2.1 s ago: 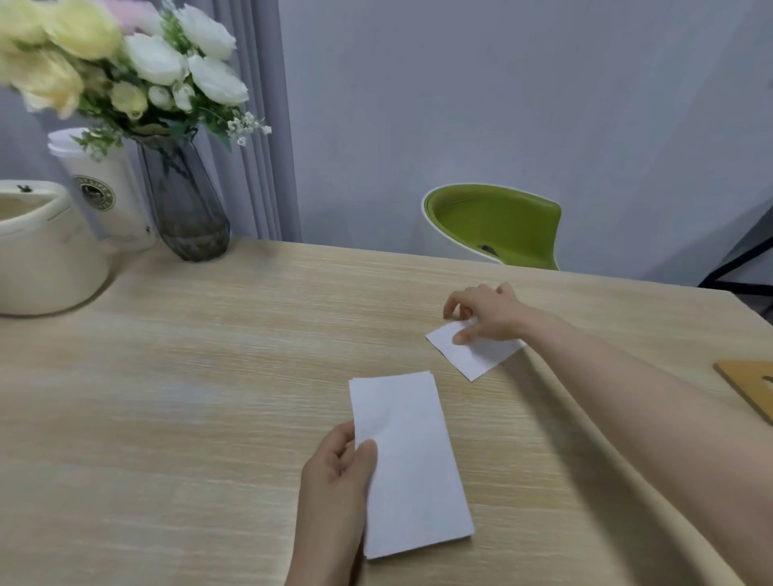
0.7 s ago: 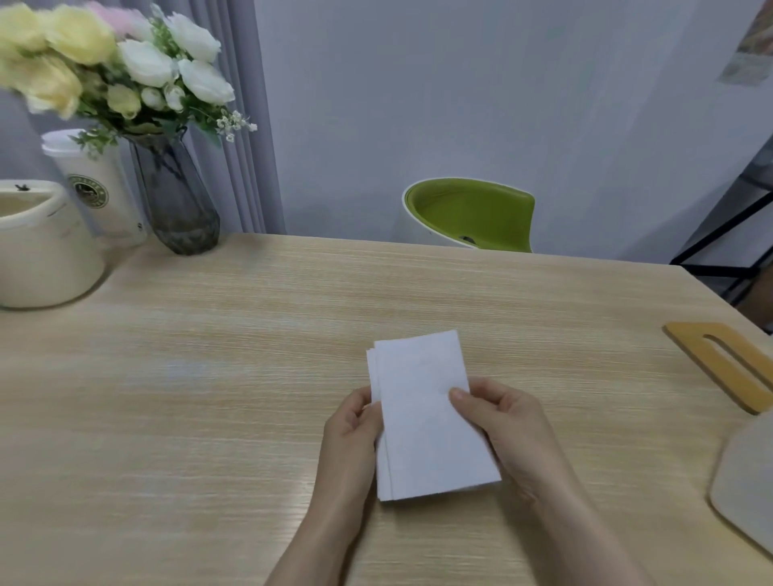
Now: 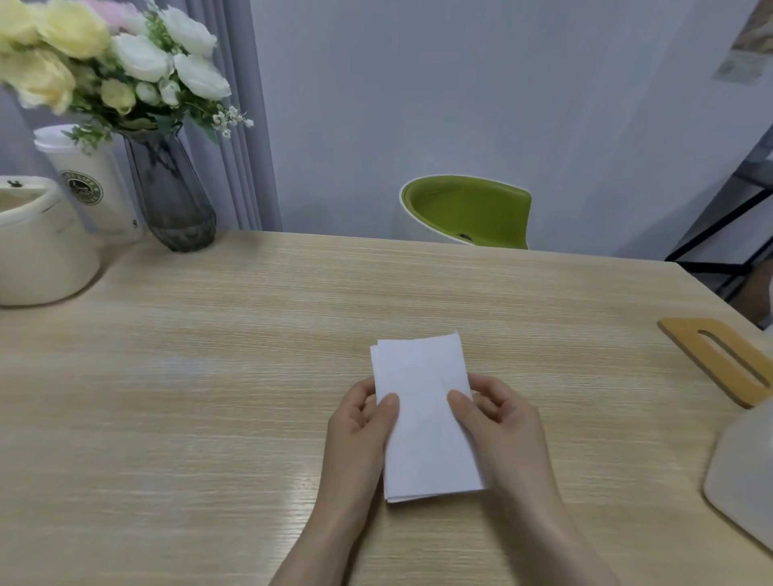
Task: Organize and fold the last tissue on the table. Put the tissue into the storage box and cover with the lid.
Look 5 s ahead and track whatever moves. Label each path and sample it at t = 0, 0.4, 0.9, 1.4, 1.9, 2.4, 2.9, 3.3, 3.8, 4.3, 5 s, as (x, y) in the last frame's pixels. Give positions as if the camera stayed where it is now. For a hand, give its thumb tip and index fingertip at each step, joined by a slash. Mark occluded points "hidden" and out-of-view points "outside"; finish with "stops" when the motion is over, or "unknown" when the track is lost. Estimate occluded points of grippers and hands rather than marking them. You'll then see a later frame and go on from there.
stack of folded white tissues: (425, 419) (425, 426) (452, 426) (480, 422) (502, 430) (690, 440) outside outside outside outside outside
white storage box: (743, 474) (743, 474) (743, 474) (743, 474) (743, 474) (743, 474) (743, 474) (743, 474) (743, 474) outside outside
left hand: (395, 395)/(401, 387) (403, 404)/(414, 382) (429, 416)/(424, 391) (437, 417)/(408, 356) (476, 444)/(491, 406) (643, 428)/(630, 390) outside outside outside outside outside
right hand: (449, 397)/(450, 383) (428, 426)/(469, 366) (474, 477)/(490, 412) (534, 445)/(536, 382) (532, 458)/(523, 419) (746, 478)/(760, 452) outside outside outside outside outside

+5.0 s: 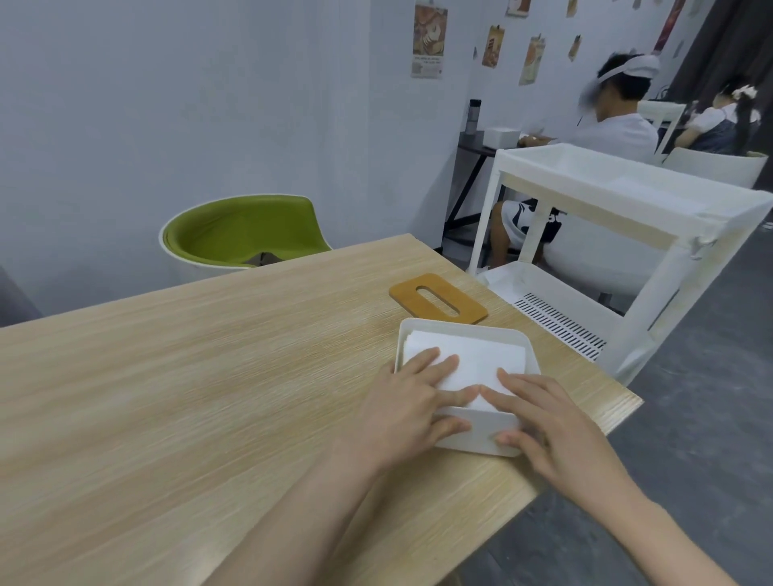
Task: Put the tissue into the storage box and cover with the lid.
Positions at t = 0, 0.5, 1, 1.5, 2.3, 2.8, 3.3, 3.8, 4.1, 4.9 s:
stack of folded white tissues: (466, 367) (386, 341) (366, 317) (364, 324) (367, 312) stops
white storage box: (466, 389) (390, 356) (370, 324) (368, 323) (380, 309) stops
thick stack of white tissues: hidden hidden hidden hidden (622, 210) (622, 210) (631, 211) (631, 216) (630, 212) (648, 197)
left hand: (473, 420)/(478, 386) (403, 389)/(399, 372) (382, 364)/(355, 334) (378, 388)/(354, 351) (537, 241)/(529, 191) (651, 210)/(644, 180) (642, 220)/(638, 200) (638, 227)/(638, 204) (648, 207)/(644, 187) (650, 205)/(643, 185)
right hand: (500, 431)/(482, 390) (433, 386)/(411, 348) (408, 354)/(379, 317) (411, 379)/(376, 333) (629, 155)/(624, 132) (647, 218)/(651, 195) (658, 199)/(653, 199) (684, 195)/(658, 193) (665, 197)/(660, 195) (701, 170)/(674, 162)

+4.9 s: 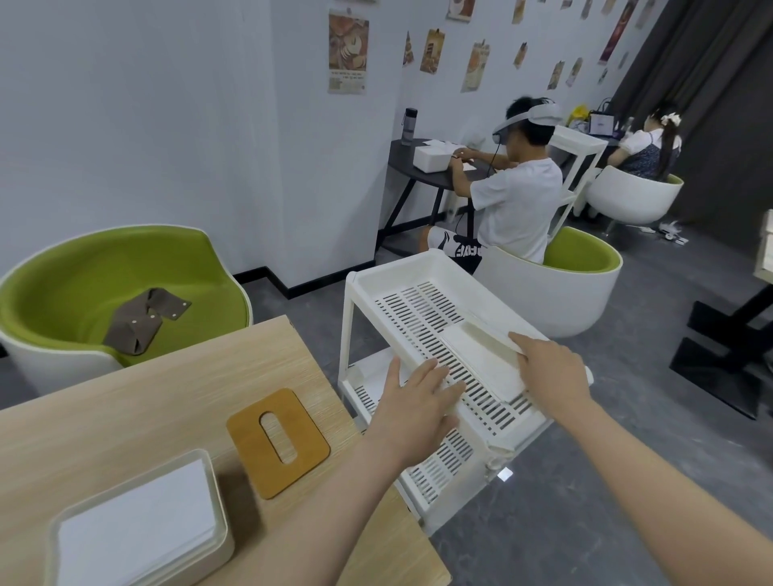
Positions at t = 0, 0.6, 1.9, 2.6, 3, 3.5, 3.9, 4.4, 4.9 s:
thick stack of white tissues: (493, 343) (389, 346) (138, 529) (141, 535) (136, 538) (136, 538) (134, 538) (118, 544) (118, 540)
left hand: (455, 410)/(461, 373) (336, 318)/(363, 340) (69, 563)/(64, 559) outside/(136, 483) (125, 583)/(126, 472) (127, 585)/(134, 470) (130, 581)/(133, 470) (133, 578)/(120, 490) outside/(153, 560)
right hand: (527, 346)/(510, 323) (451, 357)/(425, 330) (198, 498)/(188, 459) (178, 554)/(127, 480) (183, 550)/(121, 469) (185, 554)/(121, 466) (187, 551)/(123, 463) (164, 560)/(124, 474) (162, 558)/(170, 542)

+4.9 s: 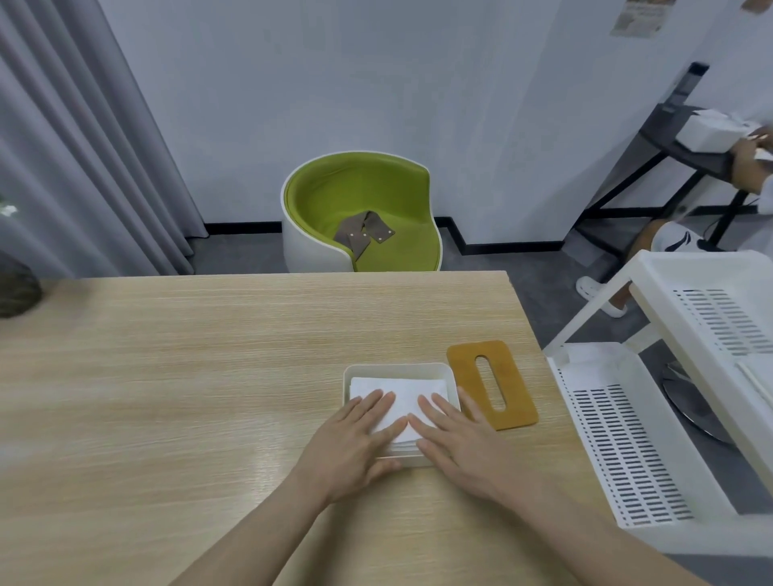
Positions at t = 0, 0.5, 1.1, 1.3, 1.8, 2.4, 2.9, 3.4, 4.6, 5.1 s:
wooden slotted lid: (492, 384) (492, 384) (491, 383) (491, 382) (446, 361) (408, 404) (403, 410) stops
left hand: (402, 454)/(397, 433) (399, 459)/(405, 420) (405, 462)/(411, 420) (404, 461)/(408, 421) (396, 455)/(404, 418) (399, 444)/(392, 406) (394, 440)/(391, 414) (391, 441)/(404, 398) (402, 437)/(408, 391) (403, 450)/(410, 397)
right hand: (419, 438)/(413, 427) (474, 375)/(470, 353) (466, 400)/(471, 373) (469, 404)/(474, 377) (460, 416)/(441, 381) (433, 446)/(404, 429) (425, 435)/(420, 376) (423, 429)/(408, 383) (422, 428)/(419, 382) (433, 437)/(418, 383)

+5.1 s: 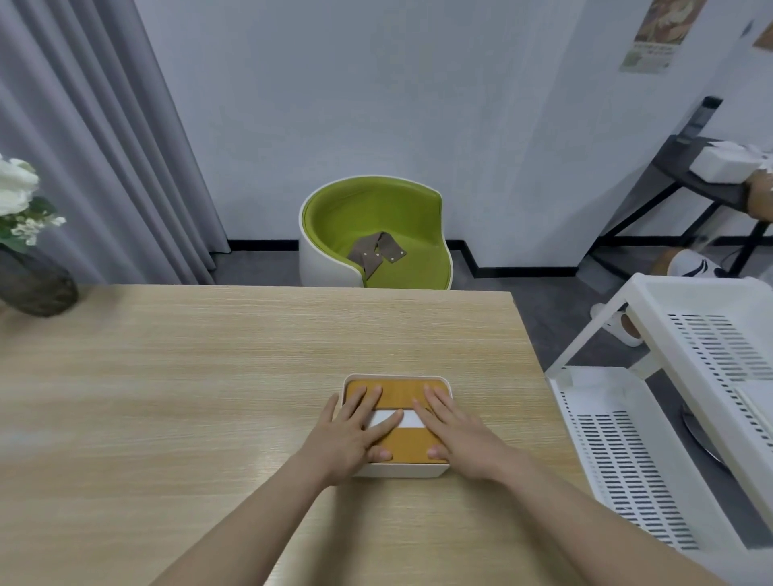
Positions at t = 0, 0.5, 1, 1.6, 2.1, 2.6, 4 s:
left hand: (393, 451)/(404, 404) (394, 446)/(404, 405) (397, 451)/(399, 416) (391, 448)/(405, 408) (391, 448)/(416, 410) (395, 446)/(414, 413) (384, 443)/(380, 418)
right hand: (426, 446)/(414, 393) (425, 443)/(415, 392) (427, 451)/(411, 411) (426, 449)/(415, 393) (425, 448)/(408, 402) (424, 447)/(415, 402) (408, 454)/(399, 397)

